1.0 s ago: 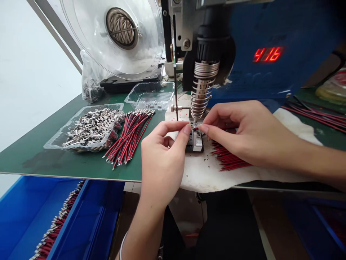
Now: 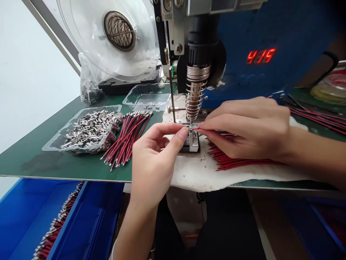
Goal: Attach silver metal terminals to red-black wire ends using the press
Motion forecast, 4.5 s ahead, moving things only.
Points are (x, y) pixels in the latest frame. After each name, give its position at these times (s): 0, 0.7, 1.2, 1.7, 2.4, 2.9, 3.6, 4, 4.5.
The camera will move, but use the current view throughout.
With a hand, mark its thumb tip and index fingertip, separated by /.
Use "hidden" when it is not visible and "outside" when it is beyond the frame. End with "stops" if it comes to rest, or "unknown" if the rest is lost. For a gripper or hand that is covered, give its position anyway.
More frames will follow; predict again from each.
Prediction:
red-black wire: (199, 130) (199, 129) (199, 130) (200, 130) (200, 129) (211, 128) stops
left hand: (189, 127)/(184, 131) (199, 132)/(187, 133) (198, 135)/(187, 135) (194, 131)/(183, 136) (188, 130)/(185, 132) stops
right hand: (200, 128)/(201, 138) (212, 123)/(206, 140) (205, 124)/(203, 139) (207, 123)/(209, 134) (200, 126)/(202, 133) (199, 130)/(199, 135) (199, 129)/(202, 138) stops

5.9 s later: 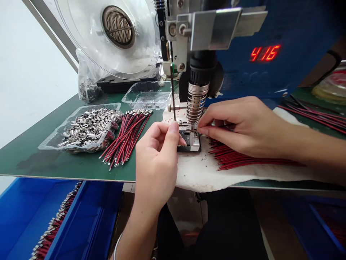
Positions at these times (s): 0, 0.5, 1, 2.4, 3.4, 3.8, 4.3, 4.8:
red-black wire: (213, 126) (213, 126) (213, 126) (217, 156) hidden hidden hidden hidden
silver metal terminal: (190, 131) (190, 131) (190, 131) (203, 153) hidden hidden hidden hidden
red-black wire: hidden hidden hidden hidden hidden hidden (225, 140) (223, 132)
left hand: (175, 122)/(180, 143) (175, 122)/(180, 143) (175, 122)/(181, 142) (234, 164)/(232, 207) (100, 112)/(95, 125) (91, 130)/(81, 133) (104, 127)/(92, 135) (98, 131)/(90, 131)
right hand: (201, 128)/(202, 138) (201, 128)/(202, 138) (201, 128)/(203, 138) (218, 159)/(235, 170) (216, 151)/(222, 155) (213, 148)/(219, 156) (211, 141)/(214, 149) (207, 139)/(210, 144)

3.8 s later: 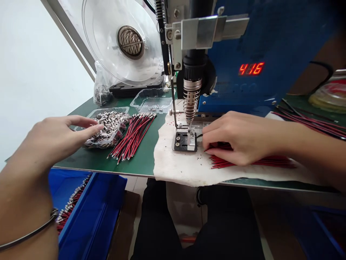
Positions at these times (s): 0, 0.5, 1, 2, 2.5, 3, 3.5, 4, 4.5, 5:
red-black wire: hidden (218, 141) (216, 133) (214, 136) (209, 131) (204, 127) (203, 128) (194, 131) stops
silver metal terminal: hidden hidden (107, 127) (121, 120) (133, 115) (179, 126) (185, 128) stops
left hand: (104, 129)/(96, 132) (115, 127)/(104, 134) (109, 130)/(103, 130) unknown
right hand: (208, 148)/(214, 156) (206, 142)/(209, 149) (202, 139)/(205, 144) (200, 148)/(209, 142) unknown

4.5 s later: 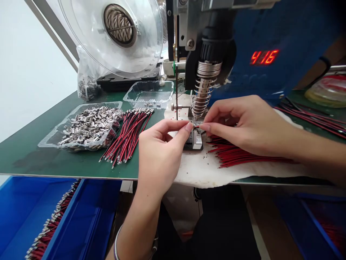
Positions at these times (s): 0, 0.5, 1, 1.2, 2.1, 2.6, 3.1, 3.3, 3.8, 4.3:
red-black wire: (200, 126) (199, 126) (199, 126) (198, 127) (199, 127) (199, 126) (198, 126) (198, 126) (215, 124) (215, 125)
right hand: (189, 128)/(207, 133) (189, 129)/(207, 135) (186, 129)/(206, 134) (187, 130)/(206, 135) (186, 131)/(206, 135) (187, 132)/(205, 134) (187, 129)/(206, 134) (190, 129)/(206, 134) (202, 129)/(205, 134) (205, 129)/(205, 134)

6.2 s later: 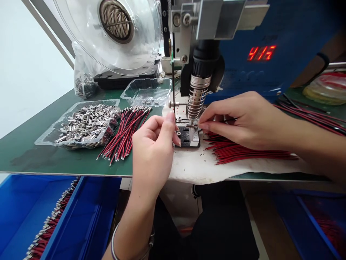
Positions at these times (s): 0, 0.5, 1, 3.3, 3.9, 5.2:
red-black wire: (213, 123) (213, 122) (213, 122) (218, 119) (220, 138) (216, 176)
left hand: (175, 111)/(177, 135) (180, 110)/(177, 136) (177, 111)/(177, 136) (153, 111)/(160, 130) (210, 156)/(212, 170) (218, 173)/(222, 183)
right hand: (201, 125)/(202, 133) (202, 126)/(200, 132) (202, 125)/(202, 132) (204, 120)/(207, 130) (200, 134)/(210, 146) (189, 154)/(196, 160)

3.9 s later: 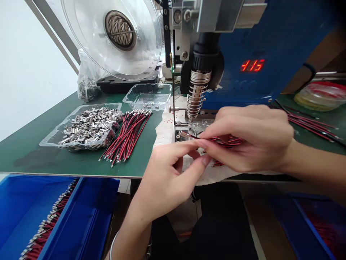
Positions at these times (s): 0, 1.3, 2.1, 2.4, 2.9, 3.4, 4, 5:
red-black wire: (216, 141) (213, 175) (113, 152) (115, 143) hidden hidden hidden hidden
red-black wire: hidden hidden hidden hidden hidden (215, 145) (213, 143) (211, 126)
silver metal terminal: hidden hidden hidden hidden hidden hidden (138, 105) (190, 127)
left hand: (208, 158)/(209, 171) (215, 174)/(218, 182) (126, 143)/(119, 161) (121, 127)/(113, 139) (101, 111)/(80, 113) (103, 130)/(101, 131) (139, 109)/(134, 104) (192, 125)/(187, 130)
right hand: (198, 138)/(207, 148) (188, 156)/(194, 161) (218, 139)/(228, 144) (211, 151)/(215, 154) (208, 149)/(214, 153) (210, 145)/(216, 150) (210, 141)/(216, 152) (198, 128)/(200, 134)

